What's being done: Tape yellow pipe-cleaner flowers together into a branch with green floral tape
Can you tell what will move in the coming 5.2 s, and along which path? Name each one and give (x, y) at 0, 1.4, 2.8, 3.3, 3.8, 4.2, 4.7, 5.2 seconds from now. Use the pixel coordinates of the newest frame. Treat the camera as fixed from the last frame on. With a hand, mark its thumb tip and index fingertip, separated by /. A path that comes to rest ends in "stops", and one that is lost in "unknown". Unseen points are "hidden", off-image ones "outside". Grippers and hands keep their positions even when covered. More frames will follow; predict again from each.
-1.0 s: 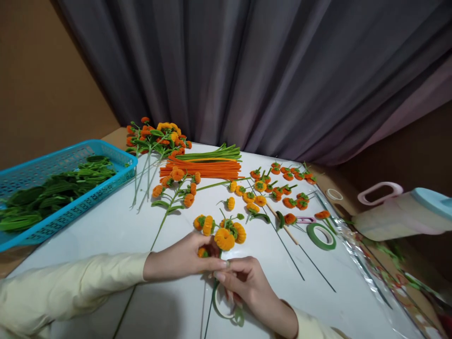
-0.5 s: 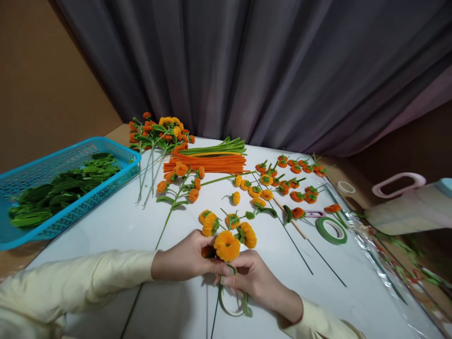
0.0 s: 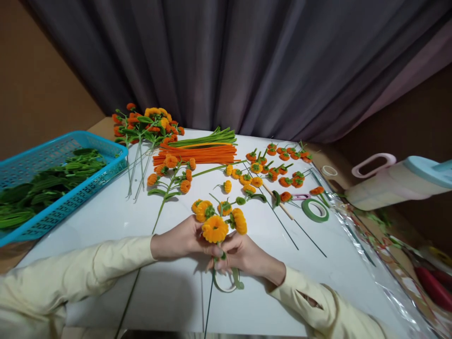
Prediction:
yellow pipe-cleaner flower branch: (218, 239) (215, 236) (214, 232) (213, 233) (216, 243) (214, 250) (226, 243) (217, 239)
left hand: (225, 257)/(221, 247) (218, 242)/(213, 244) (221, 236)/(211, 248) (219, 238)/(211, 250) (221, 252)/(214, 251) (214, 255)/(209, 252) (210, 234)/(208, 239) (223, 245)/(216, 254)
right hand: (215, 267)/(209, 272) (213, 256)/(209, 268) (226, 269)/(216, 272) (217, 258)/(222, 273) (212, 263)/(219, 281) (210, 275)/(209, 285) (219, 266)/(223, 304) (216, 259)/(217, 289)

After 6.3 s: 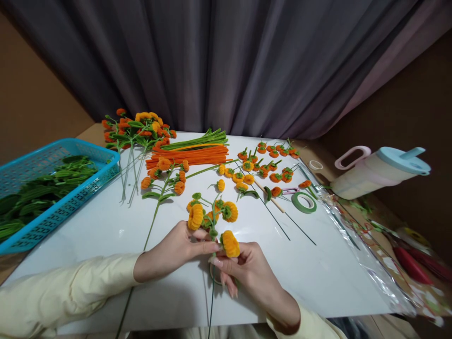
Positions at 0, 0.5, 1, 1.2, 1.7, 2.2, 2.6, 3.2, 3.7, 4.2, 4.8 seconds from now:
yellow pipe-cleaner flower branch: (213, 235) (214, 243) (215, 246) (211, 235) (216, 217) (210, 227) (211, 228) (213, 227) (213, 228) (216, 232) (214, 228)
small yellow pipe-cleaner flower: (220, 186) (220, 186) (220, 186) (220, 186) (220, 186) (220, 186) (220, 186) (220, 186) (240, 190) (227, 185) (214, 180)
left hand: (222, 246)/(216, 255) (226, 260)/(217, 265) (222, 265)/(235, 247) (210, 240)/(224, 227) (204, 255)/(208, 248) (219, 240)/(214, 260) (219, 242)/(213, 258) (219, 242)/(195, 253) (219, 244)/(195, 254) (219, 253)/(194, 259) (216, 248)/(193, 257)
right hand: (212, 258)/(223, 281) (216, 276)/(226, 284) (212, 273)/(218, 281) (209, 255)/(213, 272) (215, 236)/(217, 255) (214, 256)/(211, 261) (222, 246)/(228, 249) (233, 192)/(222, 188) (237, 191)/(226, 185) (211, 194)/(196, 187) (232, 170)/(229, 173)

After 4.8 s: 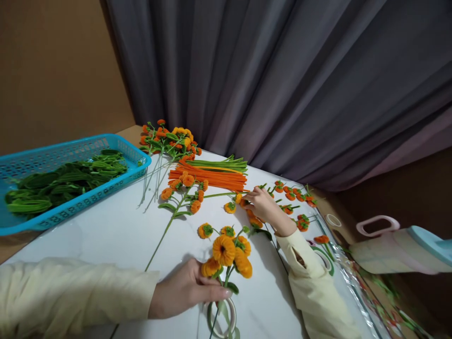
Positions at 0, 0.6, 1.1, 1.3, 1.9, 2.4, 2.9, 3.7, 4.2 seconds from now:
large yellow pipe-cleaner flower: (246, 202) (255, 197) (304, 239) (290, 280) (248, 289) (240, 287) (235, 281) (237, 276) (238, 278)
left hand: (229, 292)/(200, 295) (229, 288)/(201, 298) (229, 289)/(201, 299) (229, 289)/(203, 299) (230, 289)/(202, 298) (231, 296)/(207, 300) (235, 296)/(236, 298) (233, 292)/(238, 288) (233, 293)/(233, 289)
right hand: (249, 203)/(245, 205) (256, 201)/(250, 192) (298, 247)/(295, 231) (286, 288)/(282, 267) (258, 304)/(250, 289) (248, 298)/(246, 281) (227, 305)/(231, 295) (217, 295)/(212, 306) (214, 297)/(209, 310)

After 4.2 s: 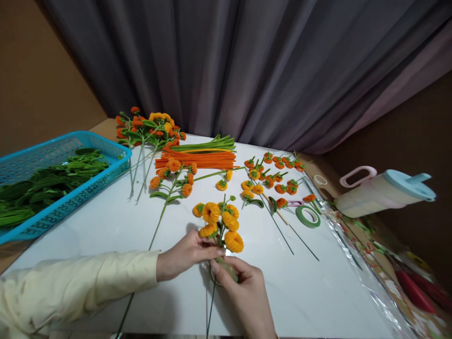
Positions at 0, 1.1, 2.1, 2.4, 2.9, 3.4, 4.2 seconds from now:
yellow pipe-cleaner flower branch: (218, 233) (219, 237) (219, 251) (220, 251) (224, 240) stops
thin green floral tape roll: (222, 274) (224, 279) hidden hidden hidden hidden (227, 284)
large yellow pipe-cleaner flower: (234, 242) (227, 243) (225, 266) (225, 273) (232, 254) stops
left hand: (228, 254)/(229, 251) (225, 263)/(220, 252) (225, 283)/(218, 273) (227, 291)/(222, 281) (234, 267)/(222, 275) (228, 260)/(225, 279) (236, 266)/(235, 279)
right hand: (214, 261)/(211, 272) (217, 267)/(217, 286) (213, 278)/(213, 300) (214, 285)/(206, 306) (220, 269)/(219, 292) (223, 269)/(224, 300) (228, 267)/(229, 292)

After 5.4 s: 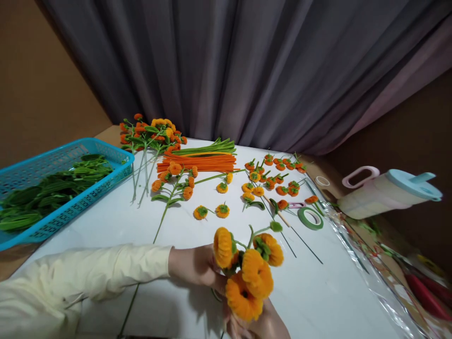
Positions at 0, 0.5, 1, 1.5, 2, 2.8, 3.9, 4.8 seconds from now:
yellow pipe-cleaner flower branch: (242, 271) (236, 259) (241, 260) (238, 256) (230, 250) (232, 246) (230, 244) (233, 247)
large yellow pipe-cleaner flower: (244, 297) (235, 251) (236, 247) (243, 275) (238, 260) (227, 250) (237, 259) (242, 274)
left hand: (243, 304)/(241, 295) (243, 294)/(230, 286) (245, 290)/(236, 283) (243, 283)/(234, 285) (244, 280)/(238, 285) (241, 273)/(239, 285) (238, 268)/(228, 284) (239, 279)/(226, 284)

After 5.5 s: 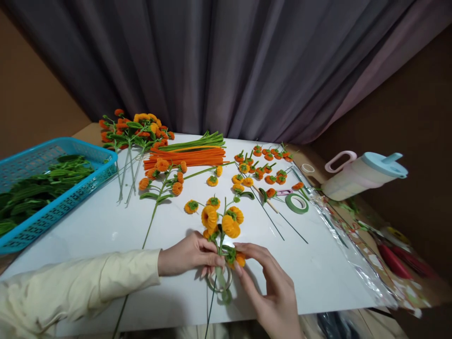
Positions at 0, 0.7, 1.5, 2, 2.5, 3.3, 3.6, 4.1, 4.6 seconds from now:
thin green floral tape roll: (219, 278) (221, 278) (221, 277) (221, 277) (211, 290) stops
large yellow pipe-cleaner flower: (238, 259) (238, 259) (237, 256) (237, 253) (237, 255) (239, 260) (238, 258) (236, 250) (237, 252)
left hand: (227, 262)/(221, 271) (228, 257)/(224, 272) (228, 253)/(223, 269) (228, 254)/(227, 266) (227, 256)/(225, 267) (225, 257)/(221, 268) (226, 258)/(224, 268) (228, 251)/(226, 266) (227, 255)/(226, 269)
right hand: (242, 265)/(238, 253) (252, 244)/(246, 232) (244, 247)/(229, 243) (255, 238)/(251, 235) (224, 279)/(227, 257) (230, 266)/(236, 258) (255, 220)/(251, 210) (250, 215)/(247, 208) (221, 287)/(219, 269)

